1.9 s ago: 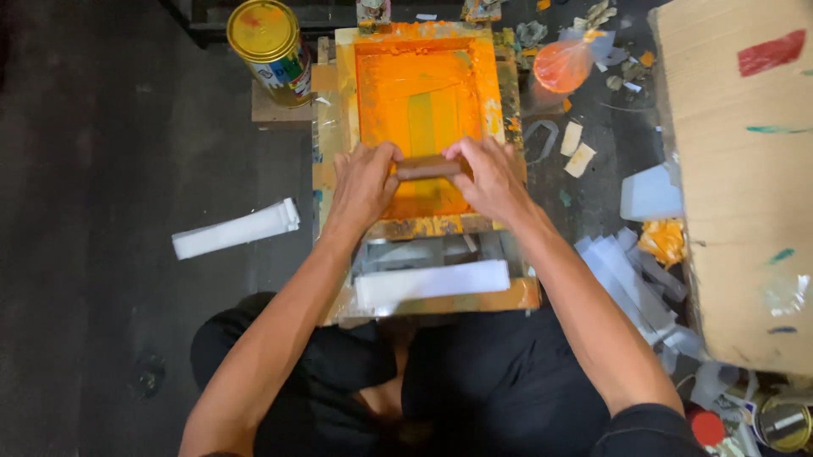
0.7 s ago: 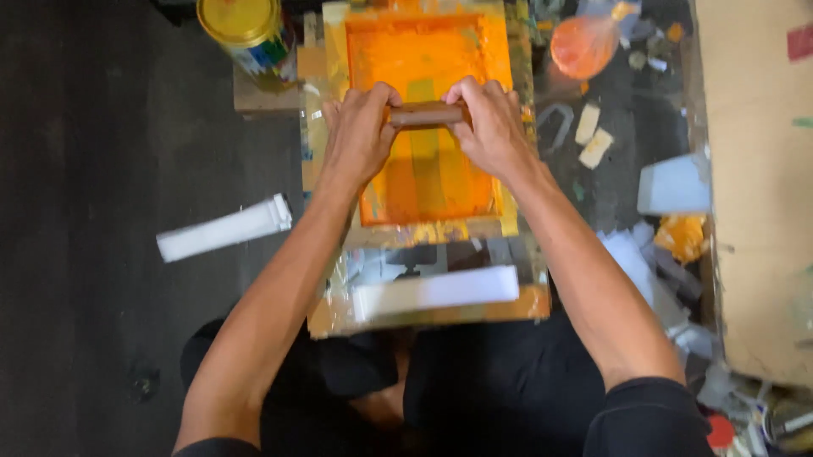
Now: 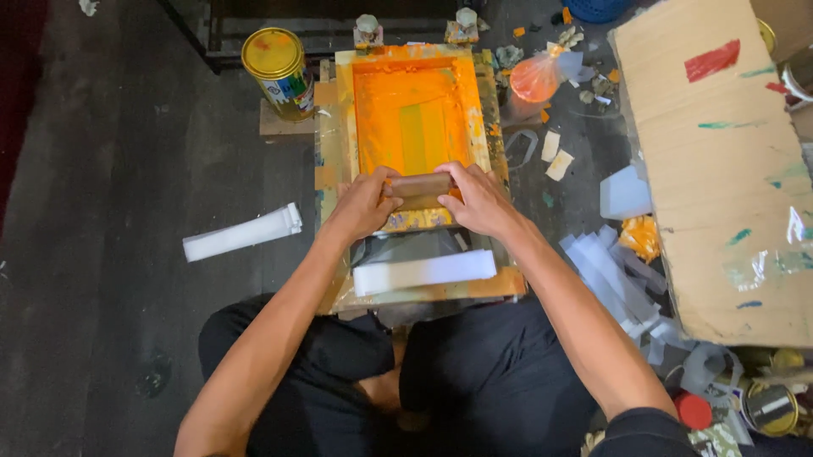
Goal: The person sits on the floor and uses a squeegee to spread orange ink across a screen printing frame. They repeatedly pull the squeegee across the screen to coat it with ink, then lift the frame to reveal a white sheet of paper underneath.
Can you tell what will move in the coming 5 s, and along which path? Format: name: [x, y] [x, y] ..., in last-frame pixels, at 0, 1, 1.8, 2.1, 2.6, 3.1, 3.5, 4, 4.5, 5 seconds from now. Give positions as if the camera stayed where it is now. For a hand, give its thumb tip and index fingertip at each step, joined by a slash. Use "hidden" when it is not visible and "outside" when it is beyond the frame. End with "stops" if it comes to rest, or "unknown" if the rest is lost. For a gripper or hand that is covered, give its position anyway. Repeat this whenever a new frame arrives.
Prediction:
wooden squeegee: [418, 189] [418, 180] [411, 136] [409, 110] [418, 192] [410, 149] [411, 115] [417, 198] [409, 150] [408, 138]
left hand: [394, 203]/[396, 184] [384, 189]/[392, 175] [387, 151]/[382, 144] [383, 122]/[383, 107] [386, 205]/[392, 191] [387, 167]/[381, 157] [382, 125]/[383, 113] [385, 212]/[392, 195] [381, 158]/[382, 146] [381, 147]/[383, 131]
right hand: [442, 201]/[439, 175] [442, 186]/[436, 168] [430, 152]/[433, 115] [428, 121]/[433, 99] [442, 202]/[442, 183] [432, 159]/[430, 130] [431, 123]/[431, 105] [447, 206]/[442, 190] [433, 167]/[430, 124] [435, 146]/[429, 130]

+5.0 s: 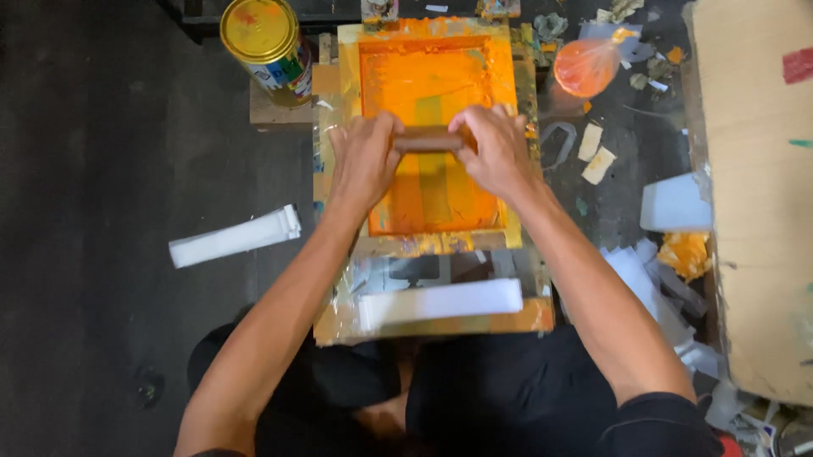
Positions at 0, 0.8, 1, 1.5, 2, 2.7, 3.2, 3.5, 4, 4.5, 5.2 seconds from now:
wooden squeegee: [427, 140] [433, 148] [429, 99] [433, 196] [435, 181] [434, 155] [434, 207] [431, 148] [429, 143] [433, 210] [511, 185]
left hand: [394, 151]/[397, 133] [408, 155]/[401, 126] [404, 111]/[400, 90] [398, 207]/[405, 185] [411, 187]/[405, 160] [404, 173]/[405, 154] [410, 217]/[405, 187] [409, 153]/[404, 129] [400, 157]/[401, 141] [412, 219]/[410, 194] [383, 233]/[351, 195]
right hand: [458, 149]/[453, 131] [458, 165]/[458, 126] [455, 115]/[455, 84] [470, 205]/[463, 189] [460, 192]/[459, 158] [462, 158]/[460, 146] [465, 218]/[462, 190] [458, 162]/[457, 130] [458, 149]/[455, 134] [450, 232]/[447, 199] [504, 203]/[526, 203]

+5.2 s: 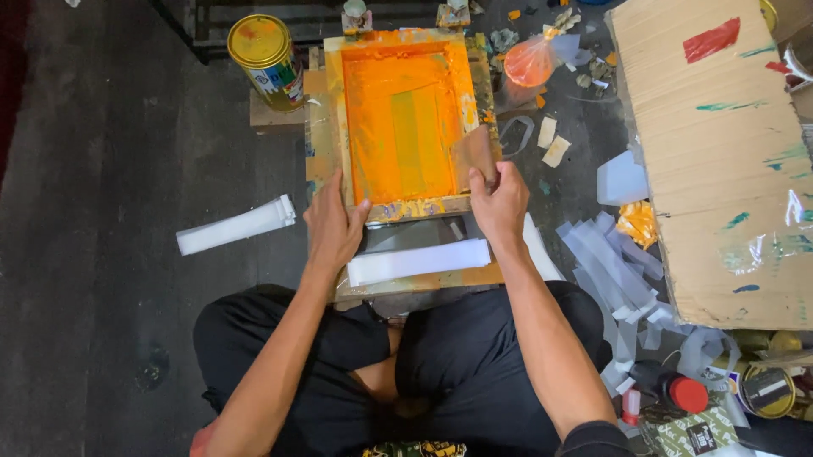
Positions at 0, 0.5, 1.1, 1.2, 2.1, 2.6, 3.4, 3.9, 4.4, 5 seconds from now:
orange-inked screen printing frame: [404, 123] [409, 105] [405, 69] [405, 70] [402, 124] stops
translucent white strip: hidden [413, 207] [401, 181] [398, 182] [459, 187] [239, 218] [238, 220] [216, 227] hidden hidden
translucent white strip: hidden hidden hidden hidden hidden hidden hidden hidden [427, 255] [444, 220]
left hand: [367, 201]/[339, 171] [360, 198]/[316, 153] [332, 124]/[287, 79] [332, 125]/[285, 77] [360, 226]/[326, 173] [198, 216]/[189, 199] [198, 223]/[180, 221] [333, 227]/[334, 223] [383, 261]/[380, 249] [395, 234]/[404, 232]
right hand: [470, 172]/[489, 171] [444, 240]/[449, 239] [417, 239]/[415, 222] [418, 235]/[415, 231] [484, 181]/[479, 166] [279, 188]/[263, 185] [288, 191]/[287, 187] [401, 210]/[395, 202] [470, 251]/[465, 236] [481, 214]/[485, 198]

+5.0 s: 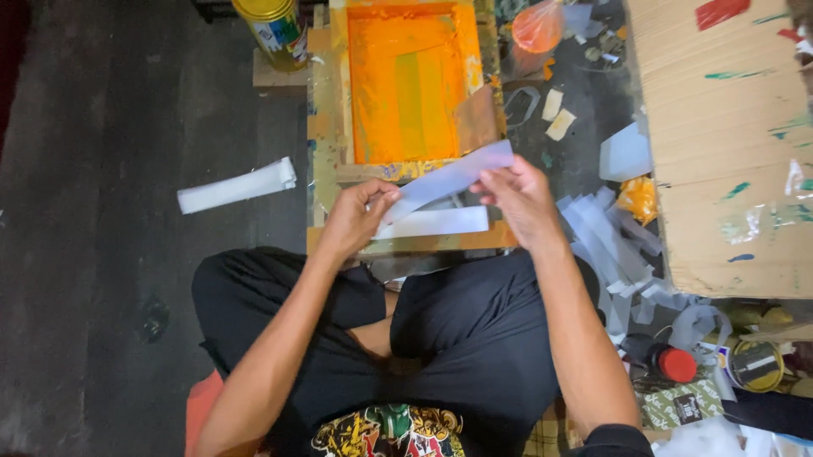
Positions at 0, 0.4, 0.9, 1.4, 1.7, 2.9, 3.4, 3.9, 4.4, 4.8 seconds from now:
wooden squeegee: [476, 118] [476, 118] [476, 118] [476, 118] [476, 118] [476, 118] [476, 118] [476, 118] [474, 114] [410, 55]
orange-inked screen printing frame: [409, 85] [409, 85] [409, 85] [410, 86] [408, 71] [407, 22] [410, 29] [407, 82] stops
translucent white strip: [445, 182] [473, 159] [509, 169] [483, 215] [472, 229] [408, 126] [408, 135] hidden hidden hidden
left hand: [396, 195]/[404, 193] [428, 192]/[432, 193] [415, 235]/[426, 210] [351, 191]/[329, 168] [350, 170]/[327, 157] [329, 75]/[301, 63] [332, 94]/[308, 83] [351, 185]/[335, 165] [347, 128]/[339, 129] [339, 96]/[337, 102]
right hand: [482, 177]/[487, 162] [481, 164]/[485, 155] [524, 157]/[529, 140] [478, 191]/[478, 171] [458, 202]/[456, 194] [414, 193]/[416, 178] [423, 197]/[418, 189] [482, 174]/[470, 173] [470, 129]/[488, 128] [421, 66]/[415, 52]

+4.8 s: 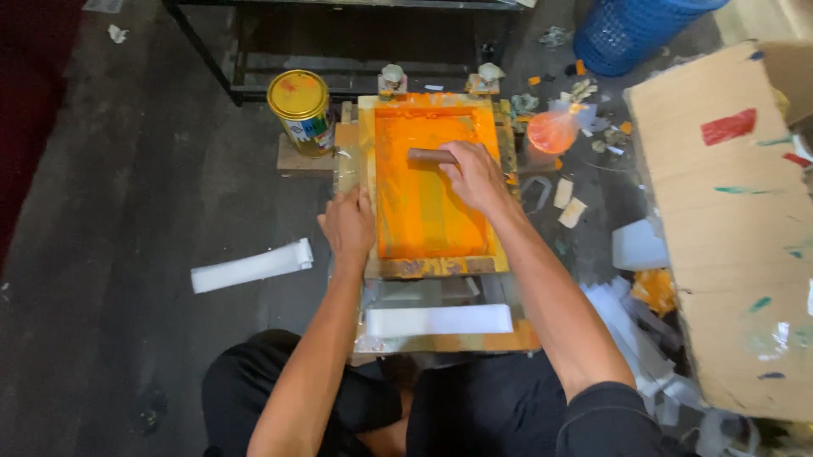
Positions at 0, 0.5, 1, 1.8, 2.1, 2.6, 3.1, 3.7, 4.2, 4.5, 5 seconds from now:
wooden squeegee: [434, 156] [436, 234] [440, 234] [432, 200] [444, 255] [437, 168] [444, 226] [440, 225] [433, 185] [445, 256] [439, 218]
left hand: [364, 191]/[360, 192] [365, 192]/[358, 180] [371, 213]/[364, 197] [365, 178]/[357, 168] [367, 193]/[358, 178] [366, 190]/[357, 181] [367, 192]/[359, 182] [366, 196]/[359, 189] stops
right hand: [444, 166]/[439, 154] [444, 237]/[435, 223] [444, 248]/[448, 226] [443, 208]/[444, 193] [453, 256]/[449, 237] [441, 184]/[444, 165] [448, 235]/[443, 217] [451, 233]/[448, 208] [441, 196]/[441, 178] [451, 258]/[449, 240] [448, 228]/[446, 209]

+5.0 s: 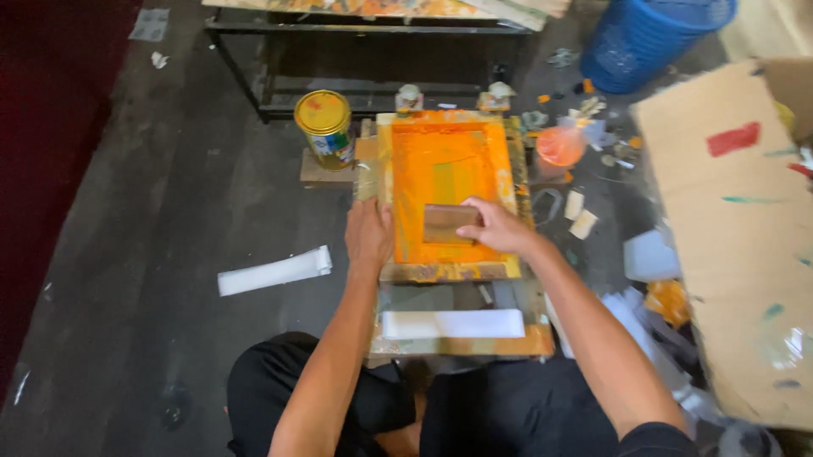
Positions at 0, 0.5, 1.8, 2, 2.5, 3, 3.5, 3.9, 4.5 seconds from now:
wooden squeegee: [452, 222] [451, 192] [448, 193] [453, 240] [449, 214] [448, 191] [455, 244] [449, 178] [455, 254]
right hand: [461, 235]/[458, 218] [459, 202]/[457, 184] [451, 203]/[452, 186] [458, 253]/[459, 236] [459, 225]/[455, 208] [454, 202]/[454, 185] [464, 259]/[462, 236] [458, 192]/[456, 171] [463, 261]/[460, 244]

